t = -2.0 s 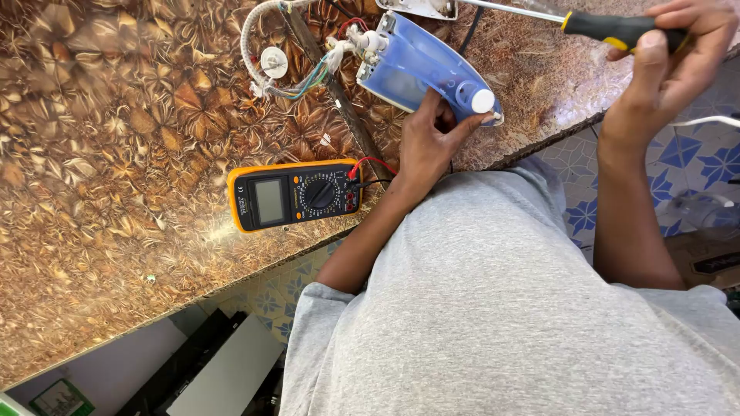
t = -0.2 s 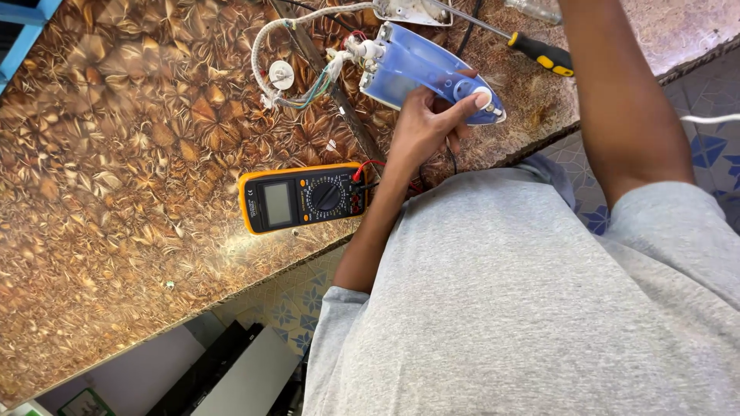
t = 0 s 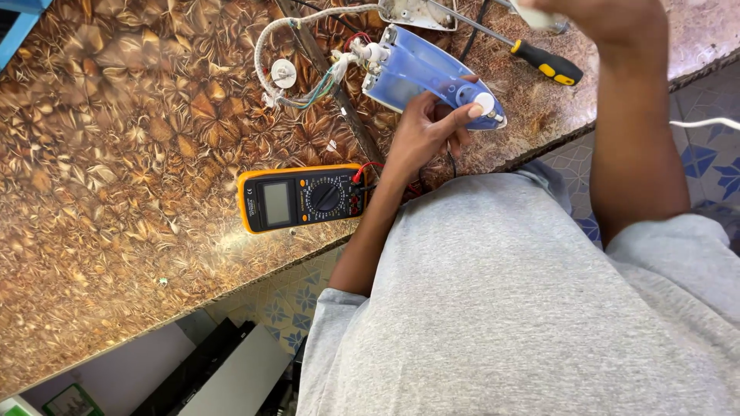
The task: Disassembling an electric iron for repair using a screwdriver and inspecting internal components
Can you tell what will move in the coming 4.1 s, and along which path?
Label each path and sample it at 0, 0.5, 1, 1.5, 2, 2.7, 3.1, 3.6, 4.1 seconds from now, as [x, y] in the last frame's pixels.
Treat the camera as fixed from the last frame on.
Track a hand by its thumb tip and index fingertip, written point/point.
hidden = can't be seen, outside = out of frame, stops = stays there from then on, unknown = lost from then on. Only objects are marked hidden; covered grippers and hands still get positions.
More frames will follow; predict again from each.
blue electric iron body: [430, 76] [430, 82] [432, 69] [439, 69] [439, 69] [439, 68] [441, 69] [439, 64] [439, 62]
white iron handle cover: hidden [469, 61] [449, 82] stops
left hand: [478, 111]/[478, 82] [394, 93]/[412, 85] [432, 83]/[446, 77] [442, 81]/[458, 69] [433, 75]/[456, 73] [430, 73]/[458, 75] [432, 72]/[459, 74] [415, 77]/[453, 76] [415, 77]/[452, 77]

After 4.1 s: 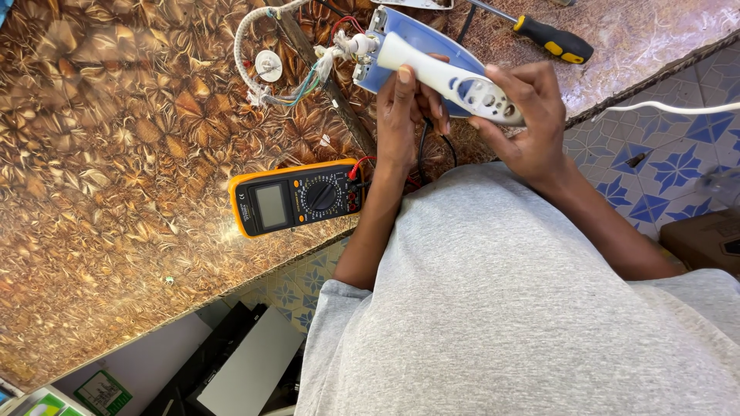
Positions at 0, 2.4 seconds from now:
black and yellow screwdriver: [527, 25] [577, 53]
blue electric iron body: [430, 54] [417, 70]
white iron handle cover: [444, 77] [414, 112]
left hand: [405, 74]/[446, 69] [422, 85]/[459, 75]
right hand: [478, 118]/[495, 70] [651, 23]/[662, 13]

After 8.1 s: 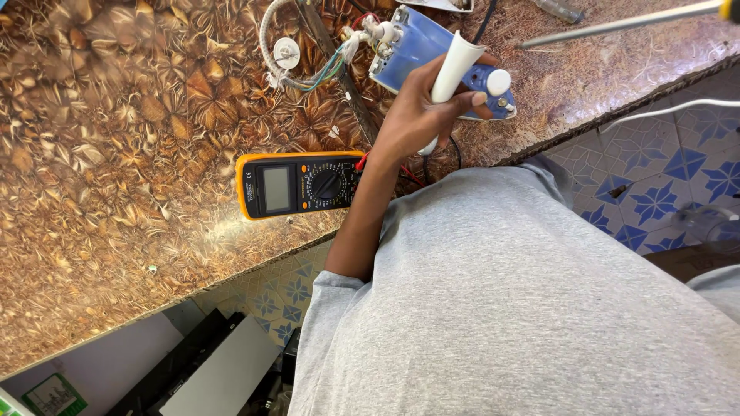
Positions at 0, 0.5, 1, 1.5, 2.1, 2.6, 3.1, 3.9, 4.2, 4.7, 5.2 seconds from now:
black and yellow screwdriver: hidden [635, 20] [587, 49] [576, 46] stops
blue electric iron body: [430, 55] [444, 39] [461, 26] [453, 32] [424, 47] [389, 34] stops
white iron handle cover: [447, 81] [452, 74] [457, 71] [461, 68] [437, 67] [412, 98] [412, 96] [417, 92] [428, 82] [428, 83] [409, 85]
blue steam control with white knob: [490, 81] [500, 73] [508, 73] [511, 67] [567, 46] [535, 110] [489, 115] [466, 100] [470, 93] [467, 89] [478, 116]
left hand: [489, 97]/[493, 65] [498, 92]/[499, 58] [496, 90]/[504, 56] [501, 84]/[498, 47] [473, 65]/[483, 36] [371, 62]/[413, 69] [372, 78]/[412, 67] [398, 68]/[414, 83] [441, 63]/[412, 56] [436, 53]/[416, 36] [434, 84]/[423, 59]

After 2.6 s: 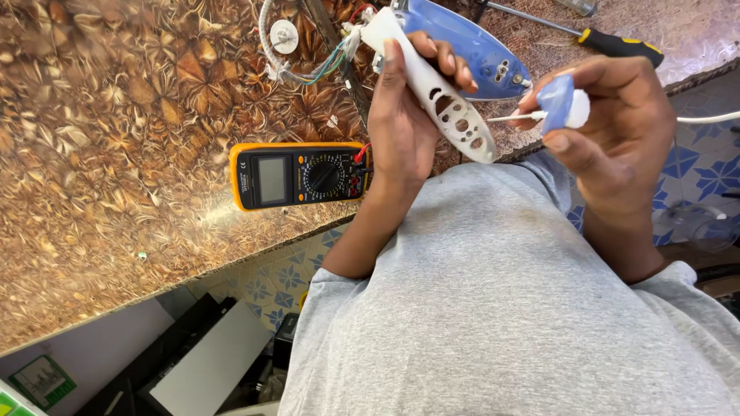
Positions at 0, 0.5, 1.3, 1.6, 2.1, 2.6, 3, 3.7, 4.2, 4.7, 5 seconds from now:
white iron handle cover: [430, 88] [431, 87] [437, 82] [447, 71] [448, 72] [436, 75] [448, 74] [449, 70] [462, 67] [426, 88] [434, 94]
blue steam control with white knob: [562, 106] [511, 110] [486, 92] [490, 85] [488, 80] [502, 111] [494, 95] [491, 92] [500, 116] [487, 135] [494, 125]
left hand: [389, 47]/[433, 56] [389, 65]/[433, 55] [418, 55]/[433, 72] [462, 51]/[431, 42] [459, 40]/[438, 20] [464, 75]/[453, 46] [454, 44]/[452, 14] [451, 38]/[448, 3] [467, 41]/[495, 1] [423, 94]/[466, 90] [504, 138]/[492, 107]
right hand: [547, 131]/[576, 81] [501, 131]/[525, 84] [488, 121]/[492, 73] [523, 95]/[493, 64] [518, 92]/[500, 56] [531, 123]/[524, 81] [521, 116]/[519, 86] [510, 122]/[510, 81] [517, 138]/[539, 79] [484, 164]/[528, 98] [499, 157]/[544, 92]

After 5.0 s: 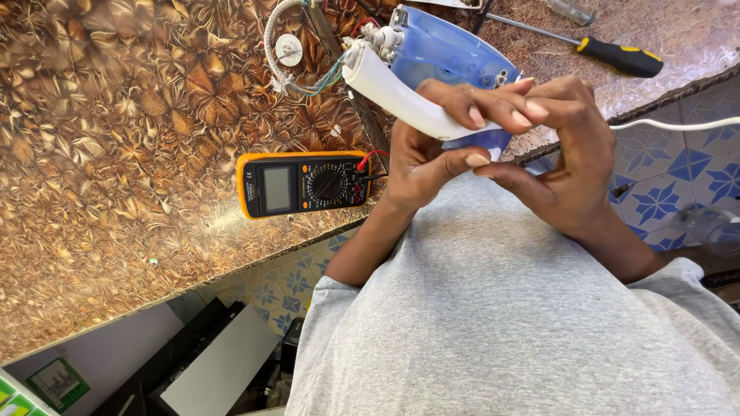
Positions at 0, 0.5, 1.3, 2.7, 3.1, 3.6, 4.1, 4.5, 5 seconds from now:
blue electric iron body: [449, 58] [449, 58] [434, 60] [443, 54] [433, 55] [436, 58] [426, 59] [432, 66] [435, 65]
white iron handle cover: [421, 113] [427, 102] [476, 34] [472, 40] [461, 44] [475, 43] [455, 47] [450, 54] [449, 54]
blue steam control with white knob: [479, 142] [485, 120] [524, 59] [516, 62] [507, 69] [524, 62] [502, 67] [492, 72] [492, 69]
left hand: [485, 155]/[473, 127] [478, 121]/[468, 99] [502, 106]/[498, 52] [448, 81]/[453, 66] [451, 82]/[456, 67] [451, 83]/[457, 66] [448, 82]/[452, 68] [431, 70]/[431, 82] [439, 67]/[445, 75]
right hand: [486, 171]/[527, 109] [484, 149]/[510, 90] [541, 82]/[540, 52] [536, 69]/[527, 51] [531, 73]/[520, 54] [541, 70]/[531, 53] [527, 69]/[515, 58] [523, 74]/[509, 64] [520, 70]/[511, 65]

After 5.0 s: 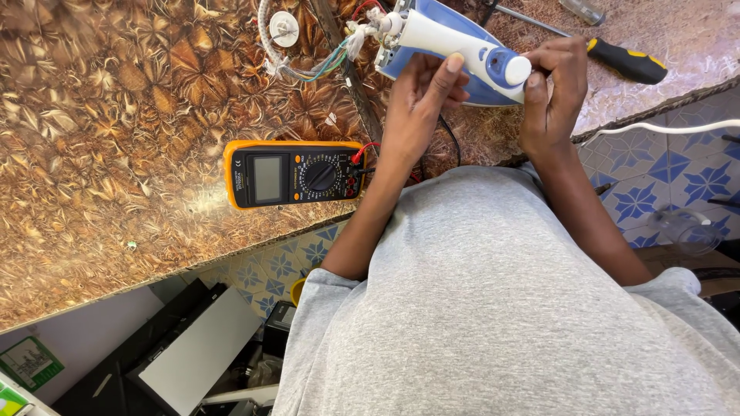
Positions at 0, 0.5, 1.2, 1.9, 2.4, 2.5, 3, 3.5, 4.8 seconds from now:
blue electric iron body: [449, 60] [448, 58] [459, 59] [463, 50] [470, 41] [472, 40] [474, 42] [471, 44] [466, 42]
white iron handle cover: [465, 49] [464, 45] [475, 51] [473, 57] [474, 58] [477, 57] [478, 58] [482, 55] [467, 85]
blue steam control with white knob: [509, 68] [511, 67] [514, 67] [509, 76] [506, 76] [507, 75] [508, 77] [515, 71] [510, 110]
left hand: [455, 63]/[457, 71] [475, 48]/[483, 39] [482, 45]/[490, 41] [482, 47]/[495, 44] [496, 46]/[497, 43] [496, 46]/[494, 39] [497, 49]/[488, 38] [486, 52]/[503, 25] [507, 106]/[494, 92]
right hand: [539, 73]/[527, 65] [538, 74]/[527, 63] [536, 97]/[540, 75] [527, 108]/[532, 91] [527, 107]/[534, 88] [529, 106]/[536, 87] [530, 105]/[537, 88] [518, 110]/[540, 88] [503, 128]/[530, 104]

